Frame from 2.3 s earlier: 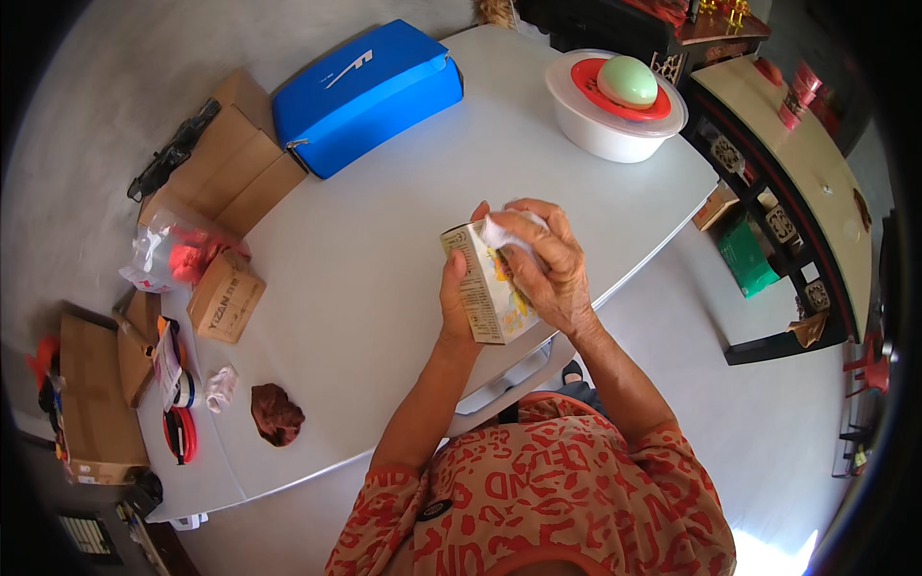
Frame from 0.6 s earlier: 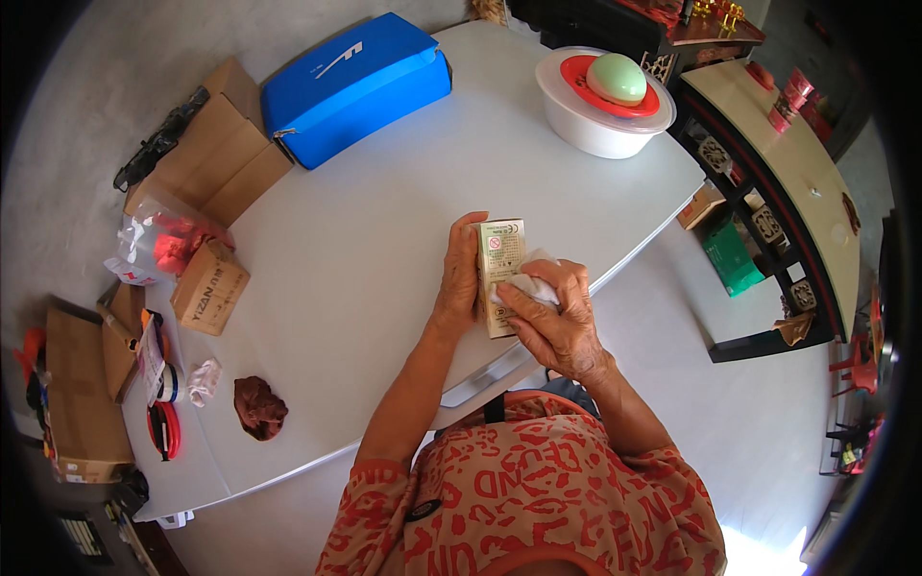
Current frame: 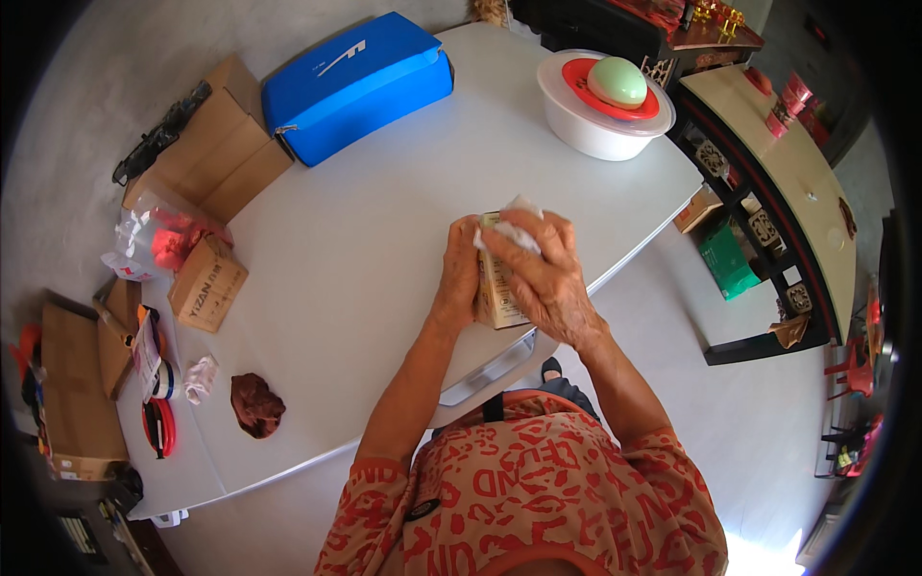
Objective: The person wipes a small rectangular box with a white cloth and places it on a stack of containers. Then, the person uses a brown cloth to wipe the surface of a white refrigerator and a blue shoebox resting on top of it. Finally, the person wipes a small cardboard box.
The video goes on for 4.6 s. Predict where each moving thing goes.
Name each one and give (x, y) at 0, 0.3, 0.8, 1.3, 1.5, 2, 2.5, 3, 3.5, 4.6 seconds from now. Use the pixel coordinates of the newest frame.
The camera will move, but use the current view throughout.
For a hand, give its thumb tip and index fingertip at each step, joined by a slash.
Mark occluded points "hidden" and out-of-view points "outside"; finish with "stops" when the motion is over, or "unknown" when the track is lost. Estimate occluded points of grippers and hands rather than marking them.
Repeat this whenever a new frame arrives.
small yellow printed box: (501, 276) (507, 267) (498, 272) (500, 270) (495, 272) (502, 284) (510, 285) (530, 302) (523, 301) (496, 290)
white wiping cloth: (511, 230) (509, 294) (505, 247) (537, 270) (518, 265) (556, 255) (552, 260) (538, 267) (545, 290) (527, 251)
left hand: (458, 222)/(494, 221) (464, 219)/(497, 226) (470, 226)/(489, 227) (459, 219)/(498, 225) (455, 220)/(495, 225) (453, 224)/(490, 213) (493, 295)/(489, 217) (537, 325)/(519, 244) (543, 331)/(533, 251) (442, 269)/(489, 221)
right hand: (512, 267)/(491, 238) (512, 326)/(490, 306) (508, 289)/(478, 259) (539, 295)/(523, 257) (524, 289)/(500, 250) (571, 255)/(581, 217) (558, 256)/(555, 227) (556, 280)/(529, 256) (561, 307)/(537, 292) (526, 257)/(513, 230)

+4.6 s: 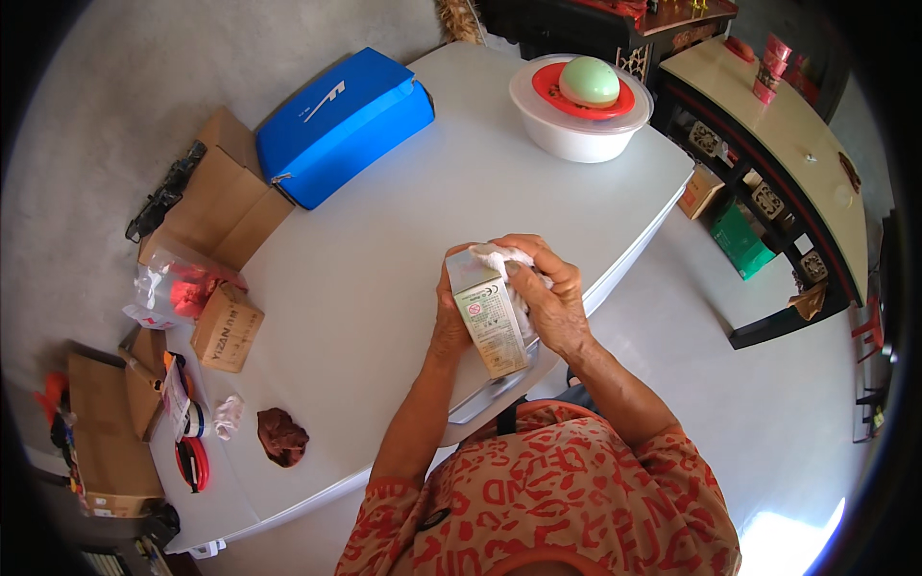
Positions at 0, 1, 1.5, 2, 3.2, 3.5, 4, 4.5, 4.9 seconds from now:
small yellow printed box: (490, 310) (468, 286) (462, 272) (465, 265) (508, 255) (501, 261) (520, 286) (507, 275) (514, 281)
white wiping cloth: (511, 269) (483, 237) (480, 304) (505, 297) (531, 310) (592, 268) (549, 245) (559, 310) (554, 245)
left hand: (433, 297)/(478, 244) (439, 271)/(453, 229) (411, 267)/(444, 228) (408, 259)/(441, 222) (482, 258)/(510, 235) (461, 256)/(484, 230) (486, 269)/(507, 249) (491, 266)/(481, 244) (494, 270)/(481, 239)
right hand: (512, 275)/(495, 251) (499, 258)/(487, 231) (497, 320)/(484, 297) (509, 320)/(500, 294) (518, 323)/(528, 314) (579, 291)/(583, 267) (559, 264)/(543, 238) (572, 331)/(553, 311) (560, 260)/(535, 233)

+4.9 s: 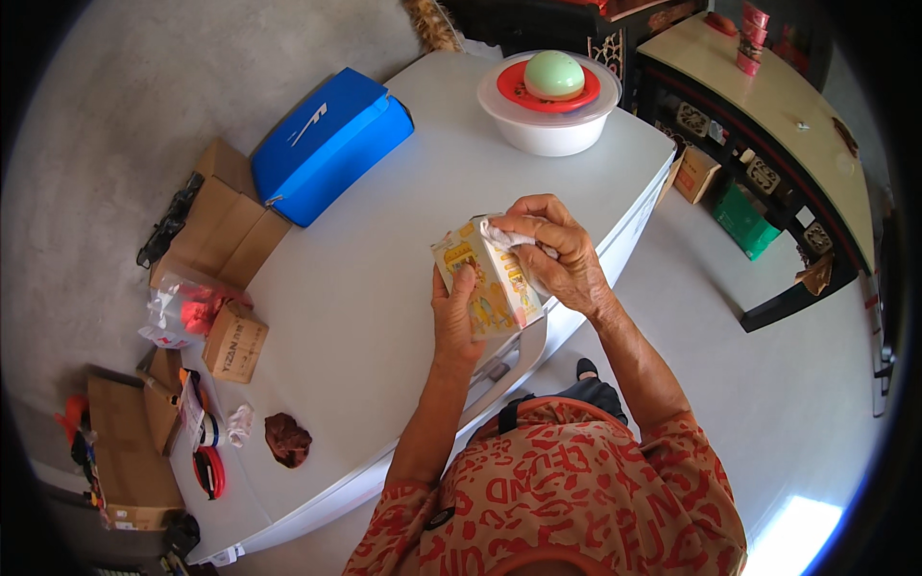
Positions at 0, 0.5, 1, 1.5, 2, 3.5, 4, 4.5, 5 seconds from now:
small yellow printed box: (490, 278) (493, 273) (479, 295) (469, 290) (482, 293) (469, 298) (477, 301) (477, 295) (484, 277)
white wiping cloth: (516, 239) (528, 260) (501, 275) (485, 284) (518, 256) (508, 270) (487, 265) (500, 304) (512, 286)
left hand: (468, 269)/(456, 241) (459, 265)/(445, 238) (472, 293)/(448, 239) (462, 294)/(448, 241) (498, 326)/(456, 233) (477, 335)/(449, 237) (428, 297)/(456, 239) (448, 277)/(443, 246) (449, 267)/(450, 234)
right hand: (525, 253)/(495, 229) (527, 262)/(510, 235) (507, 284)/(485, 253) (498, 299)/(470, 270) (526, 267)/(502, 246) (518, 289)/(502, 254) (509, 282)/(477, 260) (510, 329)/(484, 310) (518, 319)/(493, 294)

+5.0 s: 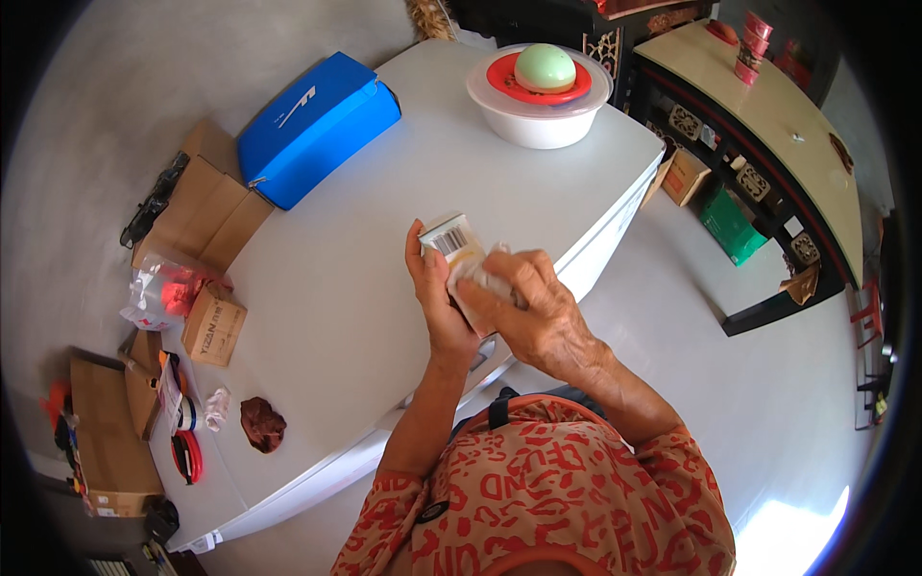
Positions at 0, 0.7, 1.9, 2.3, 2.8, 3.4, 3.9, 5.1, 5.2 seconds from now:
small yellow printed box: (460, 266) (585, 217) (645, 212) (654, 236) (649, 251) (638, 244) (552, 212) (464, 195) (455, 190)
white wiping cloth: (487, 276) (633, 267) (702, 244) (710, 253) (711, 240) (689, 198) (641, 252) (541, 278) (550, 243)
left hand: (425, 255)/(428, 222) (562, 203)/(567, 183) (625, 197)/(617, 173) (639, 228)/(636, 203) (635, 246)/(633, 224) (614, 231)/(616, 214) (529, 206)/(525, 189) (443, 201)/(410, 188) (439, 194)/(399, 185)
right hand: (492, 310)/(467, 284) (609, 282)/(632, 271) (684, 261)/(693, 249) (702, 273)/(704, 256) (700, 259)/(702, 239) (675, 185)/(664, 176) (639, 226)/(615, 231) (532, 263)/(519, 254) (549, 235)/(539, 228)

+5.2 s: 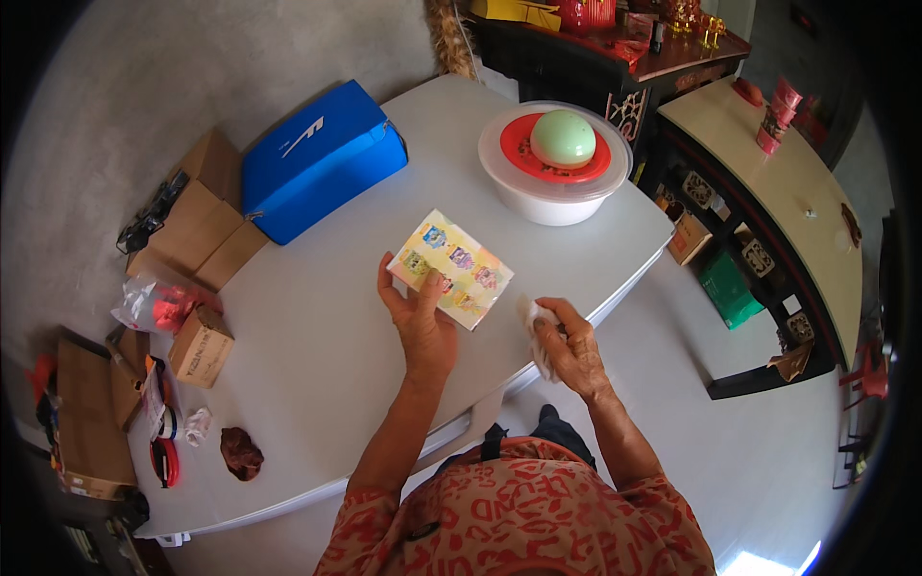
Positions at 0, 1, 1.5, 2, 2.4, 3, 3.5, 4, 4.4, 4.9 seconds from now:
small yellow printed box: (451, 269) (508, 112) (496, 125) (514, 140) (517, 145) (515, 147) (536, 142) (535, 139) (536, 141) (525, 154)
white wiping cloth: (539, 336) (582, 298) (601, 288) (620, 260) (604, 250) stops
left hand: (433, 275)/(395, 254) (507, 105)/(452, 107) (471, 110)/(460, 120) (491, 117)/(495, 128) (497, 117)/(502, 128) (492, 118)/(494, 131) (538, 130)/(491, 124) (516, 123)/(472, 138) (502, 129)/(498, 137) (478, 175)/(470, 173)
right hand: (540, 325)/(531, 314) (579, 289)/(568, 278) (598, 279)/(586, 271) (614, 253)/(611, 239) (603, 234)/(610, 210) (622, 184)/(624, 173) (621, 185)/(627, 171) (620, 177)/(614, 170) (620, 174)/(614, 173) (613, 194)/(611, 172)

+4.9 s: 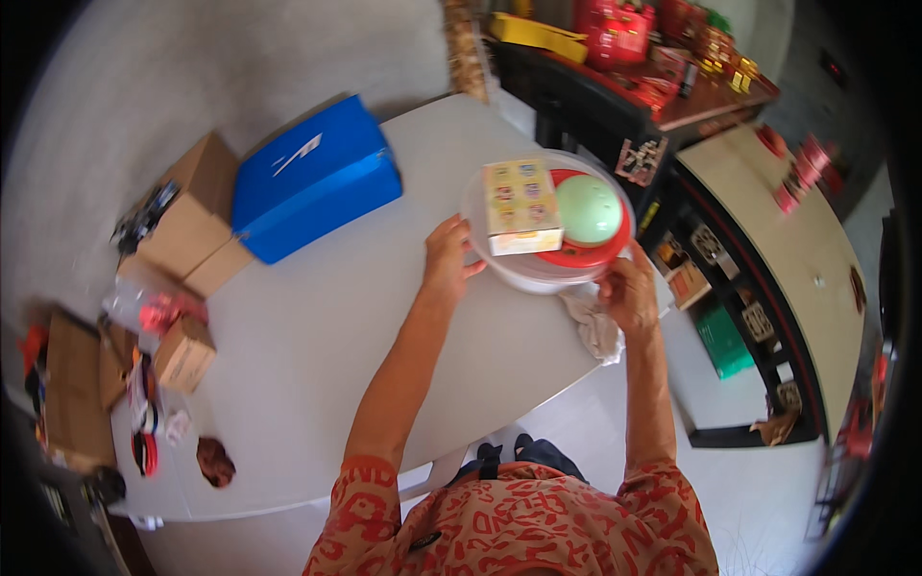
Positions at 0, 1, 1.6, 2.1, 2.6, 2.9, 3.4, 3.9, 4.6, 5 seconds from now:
small yellow printed box: (521, 206) (498, 210) (602, 189) (744, 179) (743, 167) (736, 155) (728, 143) stops
stack of white, red and green containers: (555, 223) (549, 220) (641, 211) (746, 204) (745, 190) (737, 179) (731, 168) stops
small white tube: (817, 281) (817, 281) (817, 281) (817, 281) (817, 281) (817, 281) (817, 281) (816, 280) (738, 141) (674, 98)
left hand: (468, 222)/(463, 214) (460, 238)/(459, 227) (548, 211)/(539, 192) (706, 177)/(696, 174) (718, 174)/(705, 171) (706, 165)/(696, 155) (689, 147)/(684, 153) (721, 215)/(715, 212) (711, 238)/(704, 229) (634, 268)/(630, 255)
right hand: (611, 258)/(613, 231) (607, 229)/(596, 217) (688, 237)/(677, 225) (784, 229)/(774, 225) (778, 209)/(770, 204) (770, 197)/(762, 201) (761, 192)/(757, 195) (806, 288)/(811, 286) (737, 167)/(741, 158) (672, 110)/(678, 104)

